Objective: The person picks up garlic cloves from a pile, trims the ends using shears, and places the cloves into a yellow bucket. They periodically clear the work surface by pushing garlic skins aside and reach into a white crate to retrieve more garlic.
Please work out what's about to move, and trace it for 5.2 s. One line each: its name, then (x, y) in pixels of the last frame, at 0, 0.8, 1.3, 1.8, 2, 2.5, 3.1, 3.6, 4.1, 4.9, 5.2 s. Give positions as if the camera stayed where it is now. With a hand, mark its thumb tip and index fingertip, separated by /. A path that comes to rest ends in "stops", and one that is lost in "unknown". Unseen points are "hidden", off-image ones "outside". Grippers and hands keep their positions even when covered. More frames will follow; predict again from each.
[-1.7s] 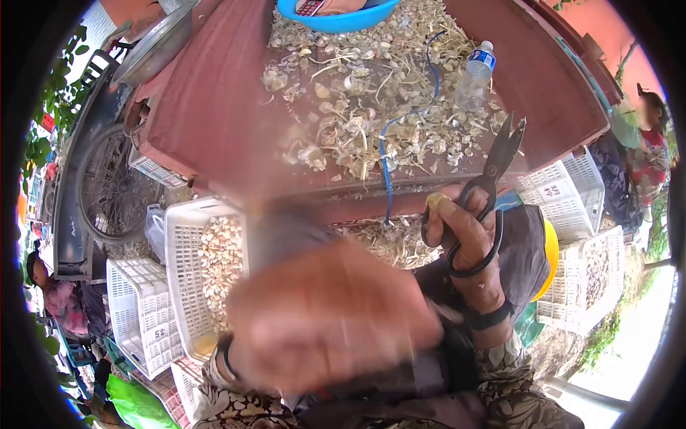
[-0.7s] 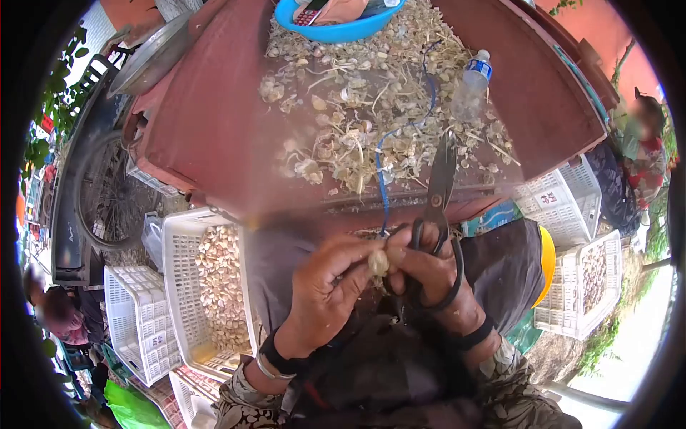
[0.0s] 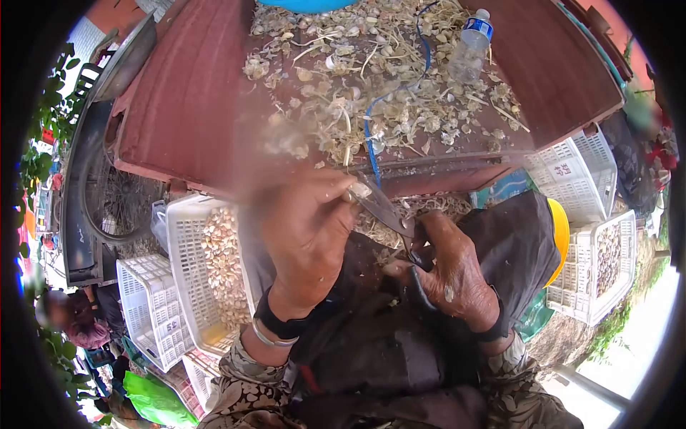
black-handled metal shears: (403, 228) (401, 241) (401, 232) (496, 109) (489, 87) (472, 100) (475, 102) (470, 162) (495, 119) (434, 142) (429, 156)
garlic clove: hidden hidden hidden hidden hidden hidden (433, 131) (225, 199) hidden hidden hidden
garlic clove: hidden hidden hidden hidden hidden hidden hidden hidden hidden (393, 95) (390, 113)
left hand: (353, 202)/(347, 182) (345, 202)/(348, 192) (348, 194)/(362, 193) outside (309, 54)/(314, 52) (339, 62)/(334, 62) (430, 131)/(432, 122) (228, 206)/(224, 187) (350, 95)/(369, 86) (384, 95)/(386, 87) (384, 116)/(383, 103)
right hand: (387, 269)/(416, 228) (387, 280)/(414, 265) (396, 279)/(416, 265) (514, 128)/(466, 160) (504, 93)/(458, 131) (473, 106)/(453, 138) (450, 129)/(446, 129) (463, 182)/(457, 167) (473, 143)/(471, 146) (426, 171)/(455, 152) (419, 186)/(449, 163)

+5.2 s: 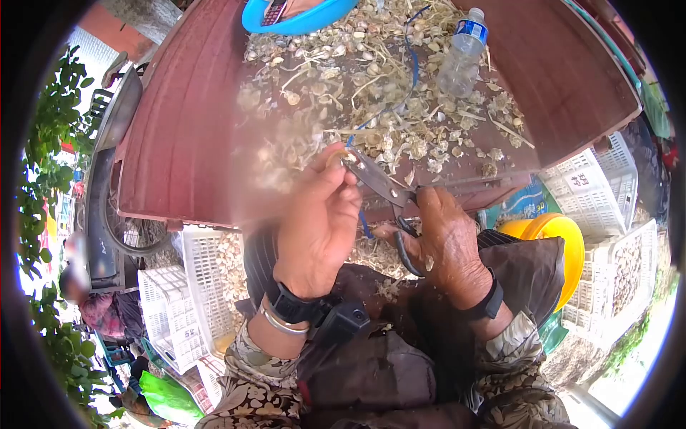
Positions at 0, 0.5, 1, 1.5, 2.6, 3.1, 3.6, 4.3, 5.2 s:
black-handled metal shears: (398, 196) (393, 209) (351, 233) (354, 248) hidden hidden hidden (406, 207) hidden
garlic clove: (344, 158) (344, 155) (318, 181) (293, 208) hidden hidden hidden (351, 155) hidden
left hand: (335, 164)/(337, 146) (334, 163)/(336, 151) (259, 228)/(257, 207) (287, 216)/(287, 198) unknown
right hand: (385, 230)/(421, 202) (374, 237)/(411, 218) (338, 273)/(373, 222) (339, 281)/(367, 260) unknown

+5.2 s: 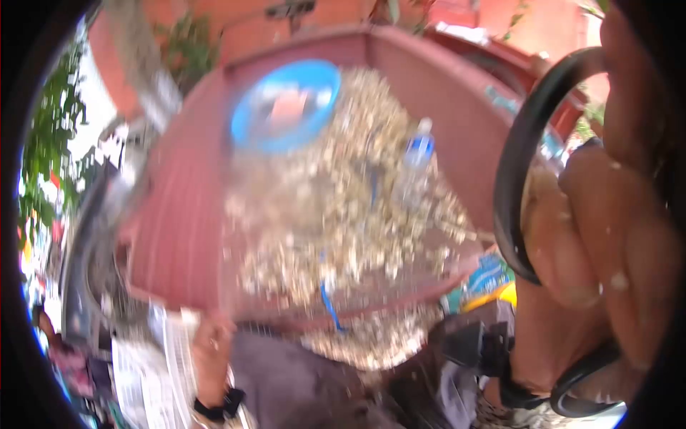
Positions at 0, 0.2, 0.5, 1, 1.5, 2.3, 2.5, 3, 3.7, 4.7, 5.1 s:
black-handled metal shears: (557, 182) (641, 182) (565, 213) (478, 205) (404, 246) (383, 272) (416, 246) (413, 244) (410, 264) (414, 255) (422, 253)
garlic clove: hidden hidden hidden hidden (336, 217) (343, 251) hidden hidden hidden hidden hidden
left hand: (225, 331)/(225, 324) (290, 282)/(292, 272) (345, 270)/(351, 260) (346, 181)/(347, 176) (343, 219)/(345, 209) (340, 254)/(346, 245) (268, 289)/(268, 285) (271, 246)/(276, 239) (316, 206)/(317, 203) (236, 312)/(238, 305) (323, 235)/(332, 226)

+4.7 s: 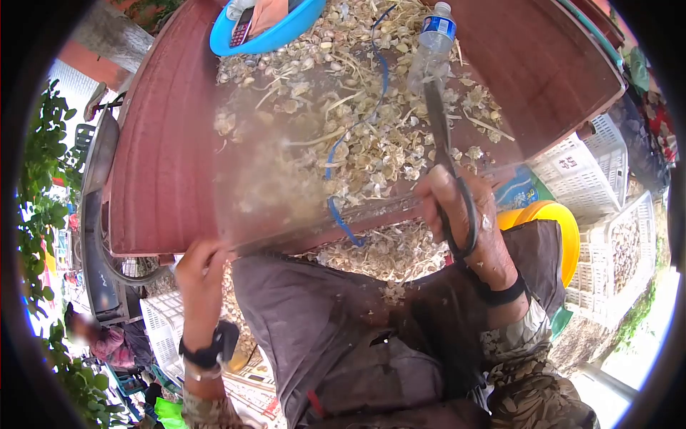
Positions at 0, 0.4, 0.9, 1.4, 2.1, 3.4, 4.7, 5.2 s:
black-handled metal shears: (444, 159) (454, 157) (451, 159) (452, 163) (402, 181) (459, 148) (435, 163) (412, 190)
blue plastic strap: (348, 131) (348, 131) (348, 131) (367, 136) (374, 123) (385, 108) (352, 142) (352, 142)
left hand: (224, 253)/(226, 244) (323, 139)/(333, 127) (290, 131)/(300, 122) (354, 135)/(357, 117) (348, 146)/(346, 130) (368, 134)/(377, 128) (245, 167)/(249, 157) (287, 157)/(284, 152)
right hand: (442, 168)/(422, 201) (434, 169)/(439, 192) (441, 168)/(432, 192) (439, 170)/(440, 195) (395, 213)/(430, 195) (459, 154)/(435, 193) (414, 181)/(427, 199) (392, 216)/(413, 205)

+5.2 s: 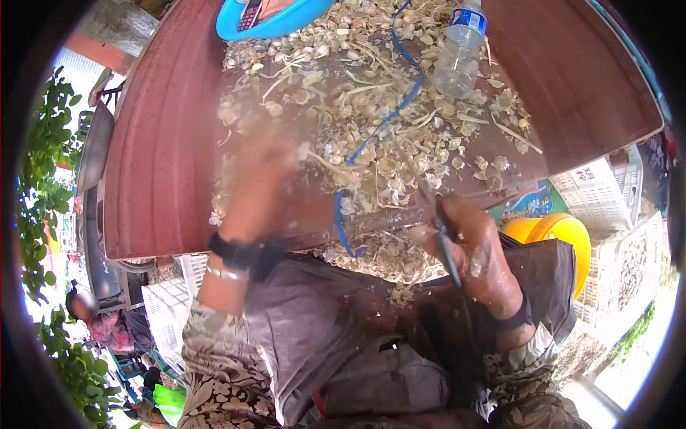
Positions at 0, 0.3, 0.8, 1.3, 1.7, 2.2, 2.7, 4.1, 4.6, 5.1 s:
black-handled metal shears: (437, 209) (387, 241) (440, 217) (445, 214) (447, 210) (453, 203) (462, 193) (445, 190) (420, 224) (403, 235)
garlic clove: hidden hidden hidden hidden hidden hidden hidden hidden (285, 161) (337, 192)
clump of dry garlic skins: hidden hidden (226, 212) (226, 212) (226, 212) (318, 239) hidden hidden hidden hidden
left hand: (296, 157)/(293, 151) (310, 224)/(309, 204) (212, 244)/(213, 233) (255, 197)/(255, 189) (208, 278)/(204, 259) (322, 265)/(324, 245) (282, 189)/(275, 162) (257, 110)/(257, 100) (280, 167)/(283, 149) (327, 212)/(323, 179)
right hand: (413, 239)/(436, 224) (383, 282)/(417, 251) (413, 253)/(432, 243) (420, 238)/(438, 235) (420, 231)/(442, 244) (429, 226)/(442, 233) (435, 225)/(447, 228) (417, 226)/(448, 222) (394, 264)/(429, 234) (390, 281)/(431, 249)

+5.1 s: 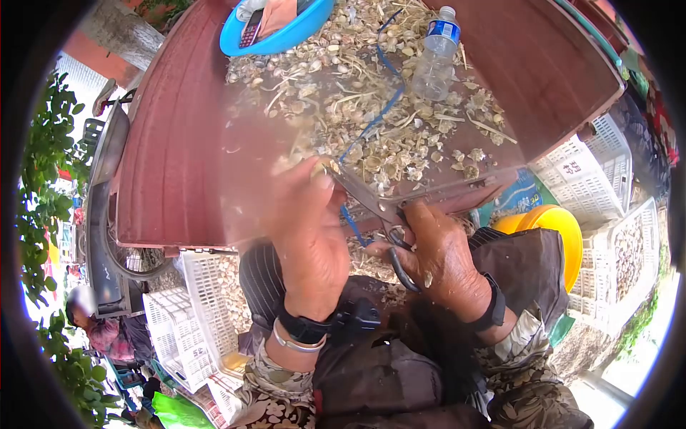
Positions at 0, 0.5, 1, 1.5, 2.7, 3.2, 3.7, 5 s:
black-handled metal shears: (384, 210) (399, 196) (430, 198) (451, 160) (431, 167) (441, 160) (437, 163) (378, 213)
garlic clove: (325, 168) (348, 147) (391, 203) (375, 208) (212, 24) hidden hidden hidden
left hand: (317, 184)/(313, 159) (337, 155)/(337, 138) (391, 215)/(396, 192) (377, 218)/(384, 188) (202, 75)/(208, 58) (266, 181)/(266, 172) (277, 166)/(283, 156) (303, 188)/(321, 176)
right hand: (374, 251)/(410, 223) (391, 215)/(391, 226) (399, 217)/(412, 200) (408, 215)/(406, 214) (400, 204)/(399, 222) (412, 192)/(410, 208) (410, 195)/(409, 213) (369, 252)/(404, 217)

